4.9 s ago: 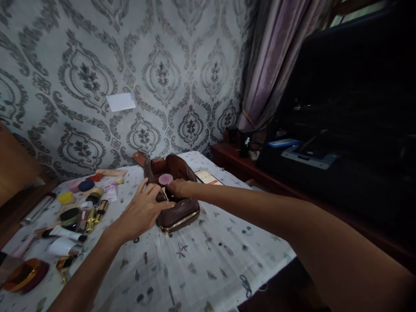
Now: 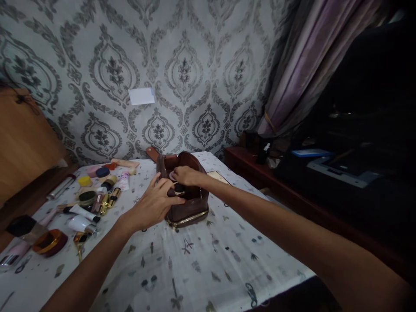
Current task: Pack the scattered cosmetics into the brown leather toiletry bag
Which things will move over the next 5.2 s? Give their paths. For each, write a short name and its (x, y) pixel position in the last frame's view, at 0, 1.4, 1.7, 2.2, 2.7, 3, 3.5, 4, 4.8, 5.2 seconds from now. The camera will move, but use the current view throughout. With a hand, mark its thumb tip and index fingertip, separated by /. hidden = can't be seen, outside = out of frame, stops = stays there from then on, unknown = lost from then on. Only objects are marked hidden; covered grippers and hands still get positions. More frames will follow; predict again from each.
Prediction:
black makeup brush: (67, 210) (67, 210) (67, 210) (67, 210) (67, 210) (67, 210) (67, 210) (67, 210) (75, 209) (79, 209)
white tube with black cap: (84, 212) (84, 212) (84, 212) (84, 212) hidden hidden hidden (98, 204) (98, 213) (98, 213)
left hand: (171, 198)/(186, 202) (144, 222)/(154, 209) (143, 224)/(148, 213) (114, 211)/(119, 207) (96, 211)/(90, 203) (95, 212)/(87, 203) (91, 208)/(87, 200) (100, 206)/(105, 196) (76, 201)/(76, 200) (79, 208)/(77, 203)
right hand: (174, 177)/(175, 178) (135, 287)/(109, 306) (130, 245)/(107, 259) (127, 222)/(121, 225) (129, 226)/(121, 230) stops

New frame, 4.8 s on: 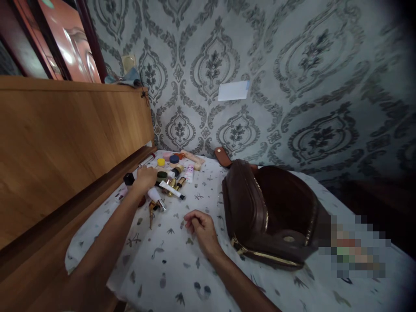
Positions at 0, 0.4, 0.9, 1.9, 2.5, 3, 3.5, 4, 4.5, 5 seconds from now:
black makeup brush: (153, 182) (155, 182) (157, 180) (188, 196) (192, 192) (224, 168) (295, 180) (301, 183) (293, 181) (293, 187)
left hand: (156, 176)/(155, 175) (155, 182)/(154, 178) (154, 178)/(150, 173) (181, 186)/(180, 181) (188, 179)/(180, 179) (212, 154)/(202, 155) (281, 163)/(273, 165) (289, 170)/(289, 172) (283, 170)/(283, 170) (283, 180)/(283, 180)
right hand: (191, 220)/(185, 220) (193, 221)/(185, 220) (192, 221)/(185, 221) (203, 205)/(199, 211) (211, 200)/(202, 210) (215, 197)/(198, 206) (215, 197)/(197, 206) (212, 197)/(197, 207) (212, 197)/(197, 207) (212, 197)/(200, 210)

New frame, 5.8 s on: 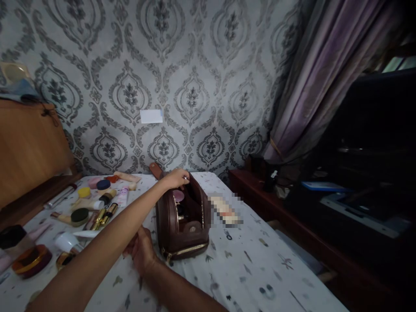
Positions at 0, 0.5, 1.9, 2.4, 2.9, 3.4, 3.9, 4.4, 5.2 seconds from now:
left hand: (187, 182)/(190, 184) (188, 185)/(188, 183) (191, 180)/(189, 183) (185, 178)/(189, 180) (190, 180)/(191, 172) (191, 177)/(194, 179) (187, 178)/(191, 175) (191, 176)/(189, 173) (180, 205)/(199, 208)
right hand: (137, 215)/(126, 234) (137, 214)/(125, 234) (138, 215)/(125, 234) (138, 215)/(125, 233) (136, 217)/(126, 234) (131, 226)/(125, 234) (133, 221)/(126, 235) (133, 221)/(125, 237) (136, 216)/(123, 234)

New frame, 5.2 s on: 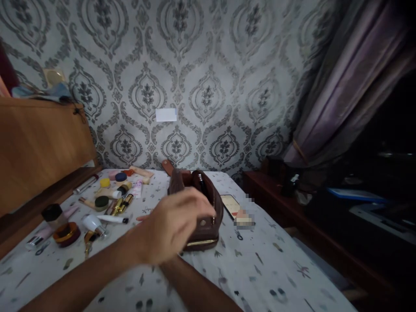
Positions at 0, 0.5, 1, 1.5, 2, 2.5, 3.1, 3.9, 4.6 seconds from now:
beige makeup brush: (88, 203) (88, 203) (88, 203) (88, 203) (88, 204) (95, 184) (134, 211) (130, 210) (132, 209)

